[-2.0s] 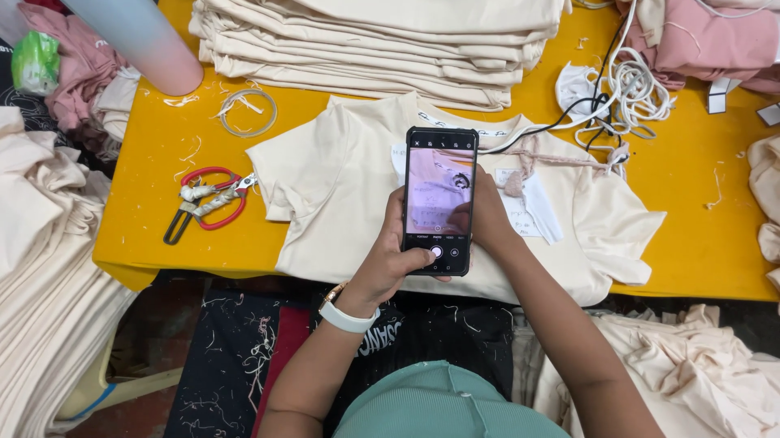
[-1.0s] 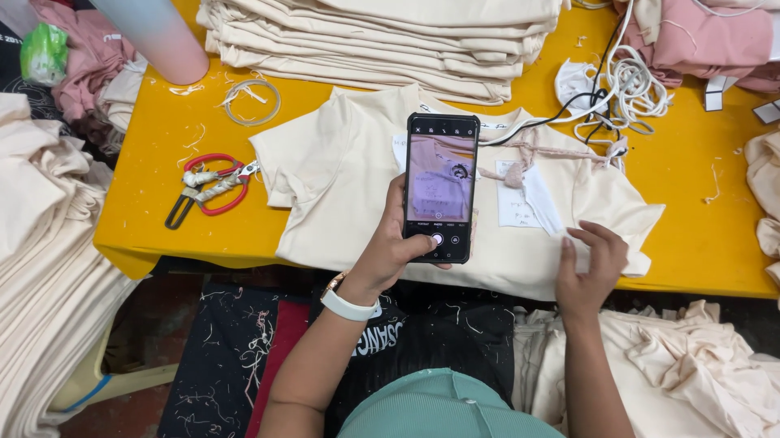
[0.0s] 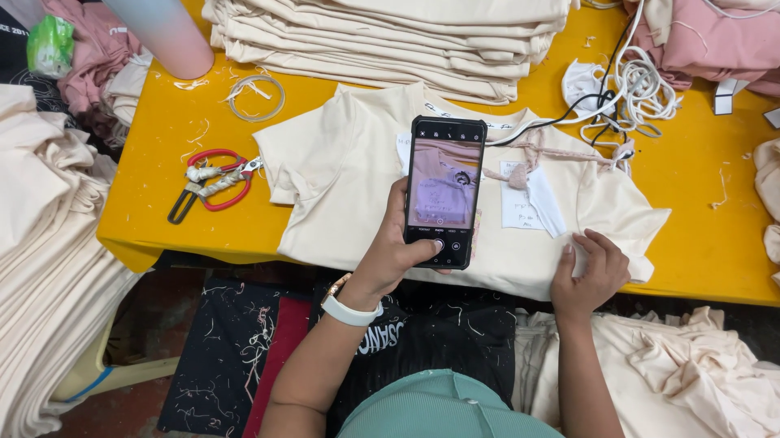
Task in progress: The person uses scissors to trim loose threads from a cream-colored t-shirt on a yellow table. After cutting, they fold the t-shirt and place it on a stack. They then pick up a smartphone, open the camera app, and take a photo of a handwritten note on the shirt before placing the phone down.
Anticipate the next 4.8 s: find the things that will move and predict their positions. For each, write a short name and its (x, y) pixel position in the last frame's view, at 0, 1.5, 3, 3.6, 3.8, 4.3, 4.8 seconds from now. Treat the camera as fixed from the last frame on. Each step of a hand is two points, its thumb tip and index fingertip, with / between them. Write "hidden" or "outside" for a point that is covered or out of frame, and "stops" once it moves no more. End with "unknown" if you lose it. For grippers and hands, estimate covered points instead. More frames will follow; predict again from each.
black smartphone: (444, 192) (469, 197) (552, 126) (529, 113) (521, 135) (507, 151) (571, 215)
handwritten paper note with pink fabric tie: (530, 197) (530, 197) (570, 197) (560, 189) (560, 191) (575, 185) (549, 179)
left hand: (438, 246)/(425, 180) (465, 247)/(454, 186) (551, 154)/(537, 116) (519, 145)/(510, 108) (511, 165)/(502, 129) (498, 182)/(488, 144) (557, 264)/(550, 199)
right hand: (570, 245)/(576, 239) (553, 203)/(558, 201) (584, 210)/(593, 187) (555, 197)/(551, 193) (548, 203)/(552, 160) (530, 198)/(526, 204) (661, 224)/(674, 204)

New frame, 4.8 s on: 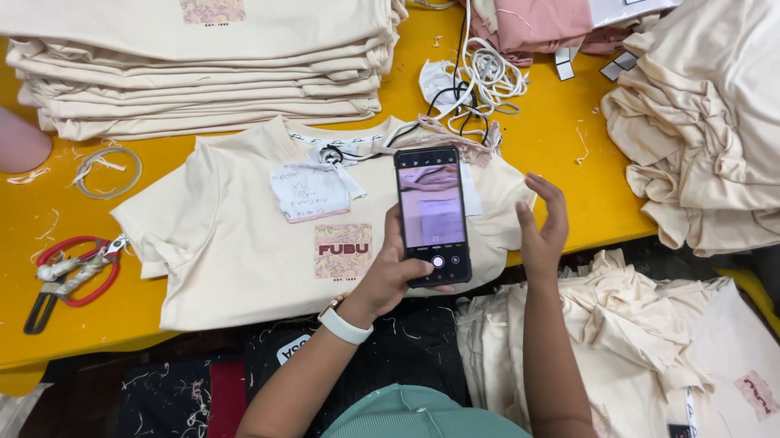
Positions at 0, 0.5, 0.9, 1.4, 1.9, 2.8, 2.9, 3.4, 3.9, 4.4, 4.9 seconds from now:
black smartphone: (433, 217) (448, 228) (453, 227) (449, 225) (452, 226) (451, 225) (451, 225) (405, 211) (207, 114) (221, 112) (275, 130)
handwritten paper note with pink fabric tie: (470, 190) (470, 190) (470, 190) (470, 190) (470, 190) (470, 190) (470, 190) (470, 190) (401, 139) (391, 107) outside
handwritten paper note with white fabric tie: (312, 191) (312, 191) (312, 191) (312, 191) (312, 191) (312, 191) (312, 191) (312, 191) (312, 191) (370, 111) outside
left hand: (431, 268)/(412, 206) (451, 282)/(430, 220) (458, 281)/(436, 220) (441, 255)/(426, 221) (456, 274)/(432, 220) (459, 278)/(436, 219) (457, 277)/(433, 219) (420, 269)/(387, 203) (205, 132)/(187, 114) (256, 170)/(202, 103) (295, 174)/(263, 121)
right hand: (521, 200)/(527, 180) (563, 214)/(557, 210) (567, 219)/(556, 211) (567, 220)/(556, 211) (568, 219)/(556, 212) (567, 222)/(555, 212) (567, 221)/(555, 212) (569, 218)/(571, 207) (414, 120)/(418, 117) (402, 70)/(395, 63) (358, 161)/(368, 113)

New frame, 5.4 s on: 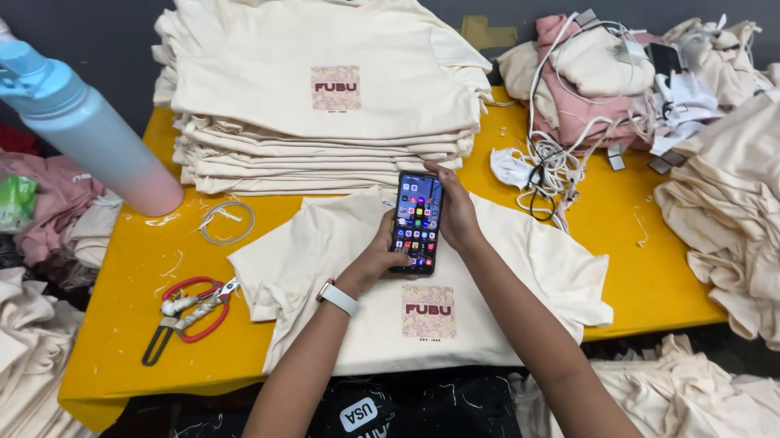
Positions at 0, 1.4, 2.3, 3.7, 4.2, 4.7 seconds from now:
black smartphone: (416, 223) (653, 222) (716, 205) (720, 209) stops
left hand: (414, 263)/(407, 207) (413, 237)/(423, 214) (408, 231)/(419, 212) (412, 241)/(425, 223) (417, 244)/(428, 224) (418, 246)/(430, 225)
right hand: (446, 172)/(432, 160) (685, 197)/(710, 190) (746, 191)/outside (689, 235)/(719, 237) (672, 236)/(724, 237) (671, 230)/(725, 234)

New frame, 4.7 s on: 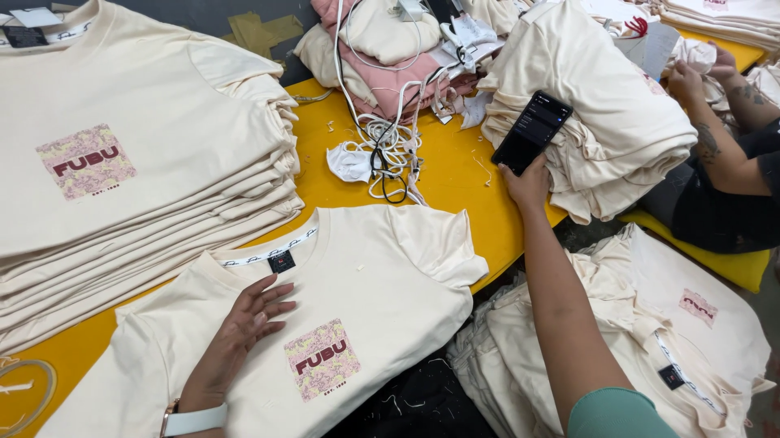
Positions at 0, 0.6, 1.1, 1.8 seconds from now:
left hand: (265, 314)/(276, 277) (269, 315)/(279, 278) (262, 311)/(272, 276) (125, 318)/(121, 310)
right hand: (501, 165)/(539, 151) (494, 166)/(542, 146) (504, 168)/(536, 146) (518, 166)/(546, 160)

